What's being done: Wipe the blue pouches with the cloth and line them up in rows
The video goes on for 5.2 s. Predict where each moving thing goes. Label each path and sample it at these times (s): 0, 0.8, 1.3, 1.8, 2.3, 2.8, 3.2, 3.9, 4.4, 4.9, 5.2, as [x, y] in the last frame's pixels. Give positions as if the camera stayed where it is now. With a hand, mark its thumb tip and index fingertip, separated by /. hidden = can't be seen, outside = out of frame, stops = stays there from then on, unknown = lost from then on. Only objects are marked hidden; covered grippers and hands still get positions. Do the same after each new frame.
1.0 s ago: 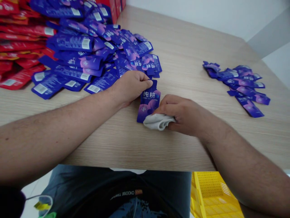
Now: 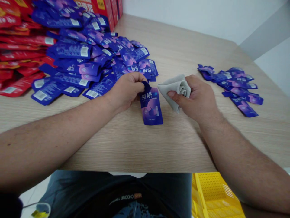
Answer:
white cloth: [175, 91] [162, 98] [151, 122] [155, 112] [158, 101] [177, 85] [178, 87] [172, 94] [179, 88] [195, 82] [205, 79]
blue pouch: [151, 105] [154, 107] [149, 105] [147, 105] [144, 108] [146, 109] [138, 72] [112, 42] stops
left hand: [146, 89]/[147, 85] [151, 89]/[153, 90] [150, 91]/[149, 93] [147, 88]/[146, 90] [151, 90]/[150, 92] [152, 91]/[151, 94] [131, 60]/[131, 65] [106, 54]/[111, 45] [133, 77]/[142, 75] [135, 77]/[143, 77] [137, 79]/[144, 79]
right hand: [169, 93]/[171, 89] [162, 104]/[159, 99] [156, 119]/[148, 115] [157, 115]/[148, 110] [161, 104]/[156, 97] [172, 87]/[174, 84] [174, 88]/[174, 86] [169, 93]/[170, 93] [176, 86]/[176, 87] unknown

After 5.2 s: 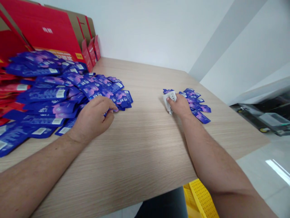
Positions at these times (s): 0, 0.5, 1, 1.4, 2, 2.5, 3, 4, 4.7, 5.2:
white cloth: [169, 101] [165, 103] [165, 103] [164, 103] [165, 105] [183, 115] [183, 115] [183, 115] [183, 115] [178, 110]
blue pouch: hidden hidden hidden hidden hidden [169, 94] [162, 96] [151, 131] [129, 135] [129, 138]
blue pouch: hidden hidden hidden hidden hidden hidden hidden [146, 139] [155, 140] [156, 140]
left hand: [111, 112]/[117, 112] [112, 113]/[118, 113] [112, 114]/[118, 114] [111, 113]/[118, 113] [112, 113]/[118, 113] [113, 114]/[120, 115] [115, 116]/[122, 117] [134, 121]/[136, 123] [128, 117]/[123, 123] [125, 121]/[123, 124]
right hand: [167, 99]/[169, 99] [164, 102]/[166, 101] [164, 102]/[163, 103] [163, 103]/[164, 101] [164, 104]/[164, 104] [178, 96]/[179, 88] [165, 102]/[161, 95] [161, 147]/[152, 134] [163, 142]/[154, 130] [181, 113]/[182, 110]

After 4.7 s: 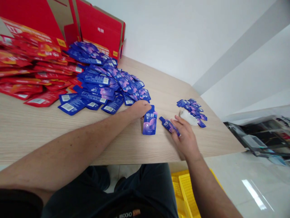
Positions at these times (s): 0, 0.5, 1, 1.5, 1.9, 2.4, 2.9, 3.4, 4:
white cloth: [188, 117] [183, 113] [161, 102] [148, 119] [147, 118] [150, 112] [151, 115] [152, 122] [151, 123]
blue pouch: [150, 121] [148, 124] [148, 123] [147, 122] [147, 122] [148, 122] [147, 119] [147, 113] [146, 110]
left hand: [150, 108]/[148, 111] [147, 111]/[146, 113] [146, 110]/[146, 111] [145, 108]/[144, 109] [146, 108]/[145, 108] [146, 107]/[147, 107] [147, 107]/[146, 109] [144, 104]/[145, 104] [142, 101]/[144, 100]
right hand: [174, 129]/[169, 120] [185, 115]/[186, 113] [163, 107]/[162, 102] [153, 124]/[147, 121] [151, 123]/[146, 120] [152, 116]/[148, 111] [153, 120]/[149, 115] [154, 126]/[149, 123] [155, 124]/[151, 121]

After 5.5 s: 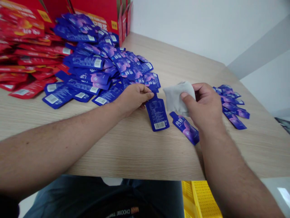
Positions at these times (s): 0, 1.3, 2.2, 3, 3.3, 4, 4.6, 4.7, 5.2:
white cloth: [179, 99] [159, 107] [158, 109] [160, 113] [161, 120] [183, 89] [182, 89] [181, 91] [178, 93]
blue pouch: [157, 113] [155, 116] [154, 117] [154, 114] [152, 114] [152, 118] [149, 105] [147, 101] [149, 88]
left hand: [154, 95]/[152, 97] [154, 96]/[153, 100] [154, 97]/[152, 100] [152, 95]/[152, 98] [152, 95]/[151, 98] [155, 96]/[153, 99] [146, 83]/[144, 86] [144, 80]/[142, 83] [122, 67]/[115, 62]
right hand: [181, 95]/[184, 92] [158, 117]/[157, 108] [158, 119]/[155, 111] [163, 124]/[158, 117] [164, 130]/[158, 123] [178, 96]/[182, 89] [176, 96]/[179, 90] [176, 96]/[178, 90] [173, 97]/[175, 92]

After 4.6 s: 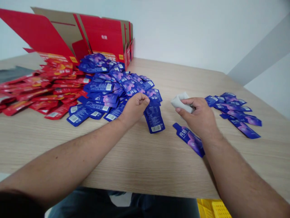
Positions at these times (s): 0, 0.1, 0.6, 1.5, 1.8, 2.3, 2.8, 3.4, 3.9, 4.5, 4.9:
white cloth: [182, 102] [180, 103] [178, 105] [179, 105] [172, 106] [171, 105] [174, 106] [157, 129] [159, 127] [163, 116] [160, 120]
blue pouch: [154, 117] [152, 114] [152, 102] [153, 78] stops
blue pouch: [190, 140] [190, 140] [190, 140] [190, 140] [184, 145] [186, 146] [161, 125] [154, 125] [157, 130] [158, 132] [148, 130]
left hand: [148, 100]/[147, 103] [147, 97]/[145, 100] [128, 89]/[123, 86] [159, 123]/[162, 119] [164, 133]/[168, 124] [171, 134]/[174, 137] [155, 112]/[154, 104] [154, 109]/[153, 111] [155, 111]/[156, 114] [157, 118]/[160, 118] [154, 111]/[157, 111]
right hand: [177, 108]/[179, 103] [176, 109]/[178, 103] [174, 110]/[176, 105] [175, 103]/[177, 100] [169, 105]/[171, 102] [168, 105]/[170, 102] [170, 111]/[173, 106] [161, 137]/[154, 134] [163, 134]/[156, 130] [164, 124]/[160, 118] [161, 130]/[156, 123]

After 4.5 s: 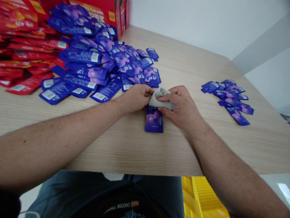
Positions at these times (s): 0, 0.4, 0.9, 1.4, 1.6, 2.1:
white cloth: [160, 99] [157, 103] [157, 103] [158, 104] [157, 120] [165, 95]
blue pouch: [155, 114] [143, 112] [147, 109] [146, 106] [147, 105] [148, 105]
left hand: [153, 101]/[157, 101] [151, 93]/[154, 93] [151, 92]/[149, 95] [149, 89]/[147, 92] stops
right hand: [160, 108]/[156, 101] [156, 114]/[152, 106] [156, 113]/[154, 104] [158, 114]/[155, 107] [159, 129]/[154, 123] [164, 105]/[163, 97]

